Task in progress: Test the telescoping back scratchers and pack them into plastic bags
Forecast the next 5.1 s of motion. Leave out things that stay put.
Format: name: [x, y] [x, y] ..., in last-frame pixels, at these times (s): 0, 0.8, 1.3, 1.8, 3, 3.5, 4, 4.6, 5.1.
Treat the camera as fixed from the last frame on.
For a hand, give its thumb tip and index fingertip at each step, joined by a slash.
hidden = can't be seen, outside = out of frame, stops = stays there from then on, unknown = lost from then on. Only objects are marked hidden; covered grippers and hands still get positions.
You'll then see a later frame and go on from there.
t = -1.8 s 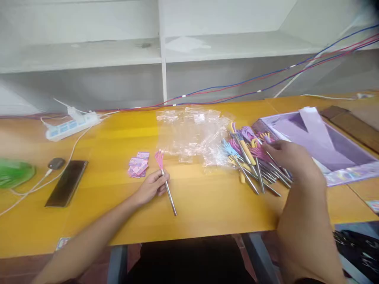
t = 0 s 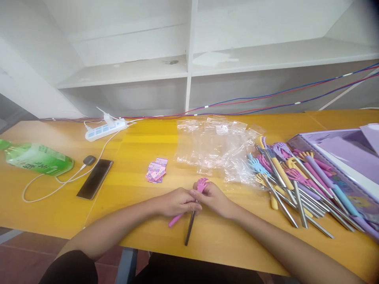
pink telescoping back scratcher: [194, 210] [235, 181] [241, 183] [241, 184] [236, 192] [227, 192] [213, 195] [203, 170] [200, 128]
pink handle grip: [178, 217] [185, 192] [187, 193] [187, 193] [188, 192] [188, 192] [188, 195] [177, 173] [160, 132]
left hand: [204, 208]/[196, 215] [198, 194]/[200, 197] [198, 195]/[200, 196] [197, 193]/[201, 195] [197, 194]/[200, 193] [197, 195]/[202, 193] [198, 196]/[202, 194] [188, 173]/[188, 172] [174, 130]/[180, 125]
right hand: [189, 194]/[200, 201] [246, 163]/[250, 182] [259, 166]/[259, 187] [255, 167]/[253, 189] [247, 180]/[238, 196] [237, 182]/[231, 198] [223, 184]/[219, 199] [219, 169]/[217, 174] [225, 126]/[214, 123]

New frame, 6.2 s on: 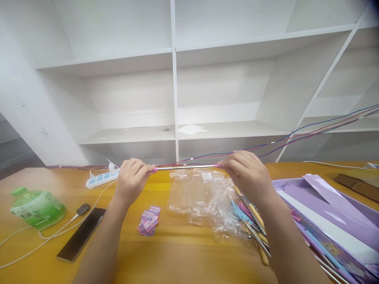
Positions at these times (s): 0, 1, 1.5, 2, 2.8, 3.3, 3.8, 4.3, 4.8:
pink telescoping back scratcher: [187, 166] [204, 158] [225, 160] [214, 159] [209, 159] [204, 159] [194, 166] [192, 169] [186, 176]
pink handle grip: [144, 170] [124, 164] [110, 165] [114, 161] [129, 165] [128, 164] [158, 171] [158, 173] [166, 178]
left hand: [152, 168]/[151, 169] [130, 164]/[130, 161] [115, 164]/[117, 163] [118, 162]/[121, 159] [130, 166]/[134, 163] [129, 165]/[136, 162] [159, 172]/[165, 170] [161, 174]/[165, 173] [171, 179]/[171, 177]
right hand: [223, 165]/[222, 168] [276, 153]/[274, 151] unknown

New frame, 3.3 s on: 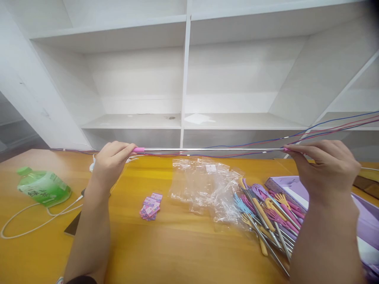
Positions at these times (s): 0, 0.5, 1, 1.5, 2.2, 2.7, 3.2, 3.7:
pink telescoping back scratcher: [213, 149] [201, 156] [199, 159] [192, 165] [188, 167] [191, 164] [204, 151] [204, 149]
pink handle grip: [131, 150] [163, 159] [163, 161] [171, 167] [168, 168] [166, 167] [144, 154] [136, 151]
left hand: [132, 151]/[139, 149] [164, 161]/[170, 158] [166, 163]/[171, 161] [176, 168]/[176, 166] [177, 169]/[178, 167] [176, 165]/[174, 166] [151, 153]/[151, 153] [140, 151]/[141, 150]
right hand: [287, 145]/[287, 149] [237, 153]/[232, 156] [228, 157]/[226, 159] [208, 163]/[208, 166] [201, 166]/[202, 168] [210, 160]/[208, 165] [257, 147]/[256, 150] [264, 146]/[269, 149]

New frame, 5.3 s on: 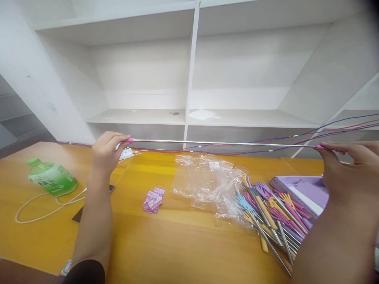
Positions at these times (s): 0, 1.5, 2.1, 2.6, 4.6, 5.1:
pink telescoping back scratcher: [224, 144] [200, 153] [200, 154] [195, 164] [240, 147] [231, 145]
pink handle grip: [123, 140] [160, 154] [162, 155] [175, 166] [118, 144] [118, 142]
left hand: [131, 142]/[131, 139] [165, 154]/[167, 153] [169, 156]/[171, 156] [182, 165]/[184, 166] [129, 146]/[135, 146] [125, 144]/[129, 141]
right hand: [308, 137]/[324, 149] [237, 151]/[238, 156] [234, 153]/[233, 158] [211, 162]/[208, 168] unknown

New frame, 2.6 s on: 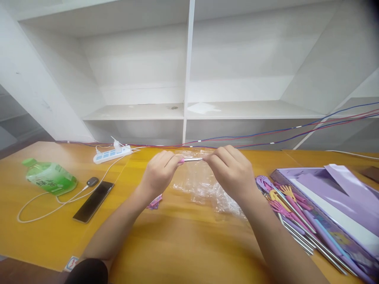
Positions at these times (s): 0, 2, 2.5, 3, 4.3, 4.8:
pink telescoping back scratcher: [193, 159] [240, 140] [230, 138] [218, 140] [202, 151] [194, 158]
pink handle grip: [172, 162] [112, 141] [112, 139] [140, 145] [158, 156] [172, 162]
left hand: [180, 161]/[182, 162] [124, 143]/[130, 143] [120, 141]/[123, 138] [142, 145]/[145, 144] [161, 155]/[168, 155] [177, 163]/[181, 162]

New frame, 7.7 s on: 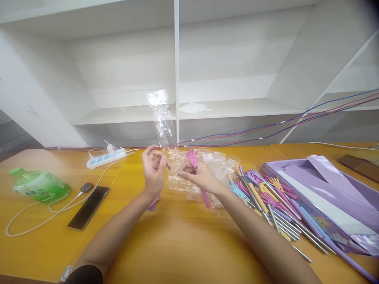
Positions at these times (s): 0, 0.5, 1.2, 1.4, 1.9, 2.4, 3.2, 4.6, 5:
pink telescoping back scratcher: [200, 180] [207, 182] [213, 175] [208, 178] [201, 189] [205, 180] [200, 173] [198, 173] [181, 159]
pink handle grip: [205, 196] [213, 198] hidden hidden hidden hidden hidden hidden [196, 165]
clear plastic bag: [163, 128] [166, 150] [142, 146] [148, 140] [159, 155] [139, 166] [144, 156] [166, 160] [148, 146]
left hand: [165, 156]/[157, 148] [175, 182]/[187, 162] [170, 172]/[171, 160] [169, 174]/[168, 163] [171, 185]/[191, 168] [167, 175]/[174, 157] [167, 157]/[169, 154] [180, 166]/[181, 167] [160, 152]/[155, 148]
right hand: [176, 173]/[181, 176] [186, 176]/[191, 175] [199, 165]/[206, 178] [193, 172]/[198, 181] [180, 190]/[183, 187] [194, 174]/[200, 181] [188, 168]/[195, 175] [183, 168]/[189, 179] [192, 163]/[193, 173]

